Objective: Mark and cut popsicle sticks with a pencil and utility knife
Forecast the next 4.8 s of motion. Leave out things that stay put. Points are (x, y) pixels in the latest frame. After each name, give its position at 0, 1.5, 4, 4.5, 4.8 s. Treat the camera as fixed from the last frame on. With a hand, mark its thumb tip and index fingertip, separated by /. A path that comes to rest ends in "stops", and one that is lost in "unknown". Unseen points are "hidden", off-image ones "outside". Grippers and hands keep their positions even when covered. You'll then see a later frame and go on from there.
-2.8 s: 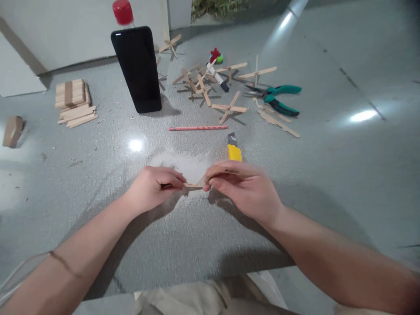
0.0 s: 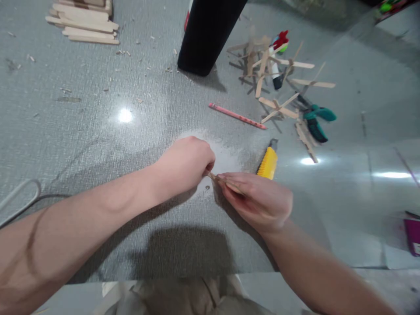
right hand: (222, 188)/(214, 188) (223, 191)/(219, 192) stops

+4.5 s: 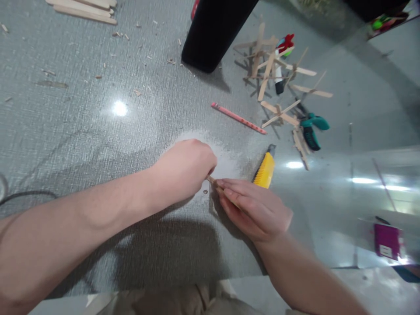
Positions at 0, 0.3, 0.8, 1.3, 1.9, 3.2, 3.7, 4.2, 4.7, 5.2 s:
wooden popsicle stick: (210, 179) (210, 179) (211, 178) (222, 172) (230, 178) (227, 184) (226, 179) (239, 191) (254, 196) (254, 193)
clear triangular ruler: (231, 198) (232, 201) (229, 204) (288, 210) (272, 210) (261, 222) (335, 210) (299, 211) (331, 237) (335, 238)
left hand: (199, 171)/(199, 181) (198, 171)/(198, 180) (199, 172)/(197, 180) (206, 166)/(211, 172) (223, 183)/(230, 174) (219, 192)/(236, 188) (218, 189)/(230, 181) (221, 198)/(239, 194) (240, 203)/(246, 194) (235, 194)/(239, 195)
right hand: (220, 198)/(216, 199) (220, 197)/(219, 198) (217, 197)/(214, 201) (243, 195)/(260, 196) (239, 194)/(249, 198) (247, 200)/(247, 211) (296, 203)/(305, 208) (255, 195)/(257, 186) (276, 211)/(276, 213) (281, 209)/(281, 211)

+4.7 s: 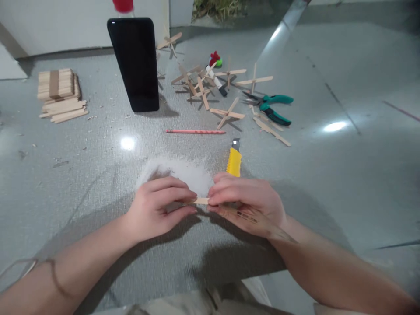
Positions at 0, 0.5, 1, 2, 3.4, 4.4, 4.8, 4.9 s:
clear triangular ruler: (248, 219) (249, 219) (249, 219) (244, 236) (257, 235) (245, 247) (251, 225) (253, 226)
left hand: (195, 208)/(194, 200) (189, 203)/(191, 203) (141, 154)/(142, 146) (185, 202)/(189, 206) (156, 166)/(161, 164) (186, 204)/(190, 208) (170, 186)/(177, 192) (165, 180)/(170, 180)
right hand: (210, 208)/(211, 210) (212, 206)/(213, 208) (210, 207)/(212, 210) (217, 213)/(208, 218) (222, 209)/(216, 212) (215, 218)/(206, 220) (214, 203)/(211, 207) (214, 204)/(212, 208)

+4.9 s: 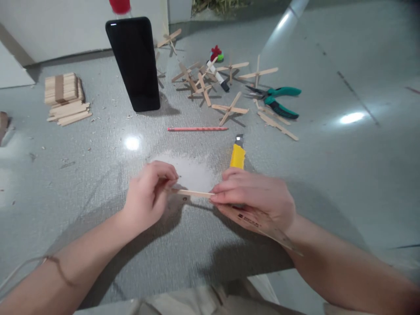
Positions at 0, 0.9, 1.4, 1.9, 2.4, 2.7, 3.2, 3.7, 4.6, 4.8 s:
wooden popsicle stick: (194, 193) (197, 198) (201, 201) (203, 189) (166, 177) (173, 176) (178, 169) (184, 176) (175, 168) (176, 167)
clear triangular ruler: (255, 222) (245, 232) (245, 239) (266, 218) (203, 164) stops
yellow utility knife: (238, 157) (238, 157) (238, 157) (238, 157) (235, 154) (238, 152) (228, 172) (239, 169) (211, 193) (212, 194)
left hand: (166, 178)/(171, 178) (190, 201)/(194, 201) (195, 204)/(197, 200) (192, 202)/(198, 187) (181, 183)/(170, 181) (170, 172)/(173, 177) (169, 170)/(179, 168) (188, 185)/(186, 189) (175, 179)/(181, 164) (175, 179)/(181, 164)
right hand: (215, 201)/(213, 205) (215, 205)/(209, 208) (219, 203)/(219, 212) (228, 188)/(219, 187) (217, 165)/(220, 149) (239, 161)/(238, 137) (220, 182)/(223, 157) (224, 180)/(229, 156) (210, 200)/(194, 175) (210, 201)/(194, 176)

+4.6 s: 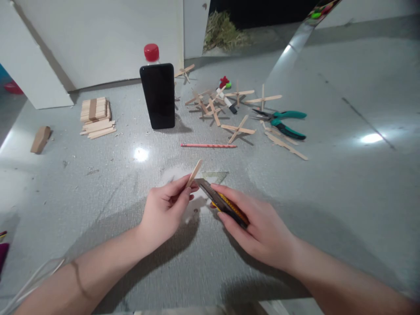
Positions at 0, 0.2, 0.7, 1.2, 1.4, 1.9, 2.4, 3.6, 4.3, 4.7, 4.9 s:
wooden popsicle stick: (190, 179) (191, 179) (193, 181) (198, 179) (201, 181) (200, 181) (199, 183) (220, 215) (217, 217) (214, 223) (215, 225)
yellow utility knife: (224, 204) (225, 204) (226, 204) (231, 202) (233, 203) (233, 207) (233, 209) (249, 204) (247, 204) (241, 213) (243, 211)
left hand: (190, 189)/(195, 176) (190, 189)/(195, 176) (191, 193)/(195, 178) (197, 196)/(197, 175) (197, 200)/(200, 180) (198, 198)/(201, 183) (194, 195)/(196, 183) (225, 226)/(217, 221) (209, 222)/(214, 230) (208, 231)/(210, 234) (208, 233)/(211, 235)
right hand: (223, 212)/(209, 187) (223, 213)/(209, 187) (223, 213)/(209, 187) (228, 211)/(210, 187) (229, 212)/(209, 191) (231, 215)/(211, 191) (230, 218)/(208, 194) (229, 211)/(229, 197) (223, 214)/(225, 200) (219, 223)/(219, 212) (221, 223)/(219, 210)

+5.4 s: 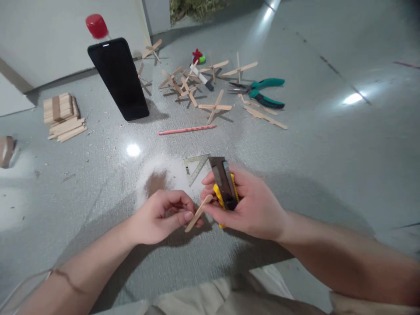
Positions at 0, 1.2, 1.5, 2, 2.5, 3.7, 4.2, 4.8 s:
wooden popsicle stick: (198, 214) (197, 200) (196, 201) (186, 186) (177, 180) stops
yellow utility knife: (224, 188) (227, 177) (225, 180) (219, 175) (215, 181) (209, 187) stops
left hand: (196, 215)/(191, 221) (177, 193)/(187, 190) (196, 208)/(204, 204) (190, 204)/(184, 190) (179, 192)/(181, 181) (176, 190)/(189, 180) stops
right hand: (204, 205)/(203, 187) (206, 191)/(209, 177) (203, 194)/(206, 180) (210, 180)/(213, 184) (209, 188)/(204, 185) (205, 194)/(200, 192) stops

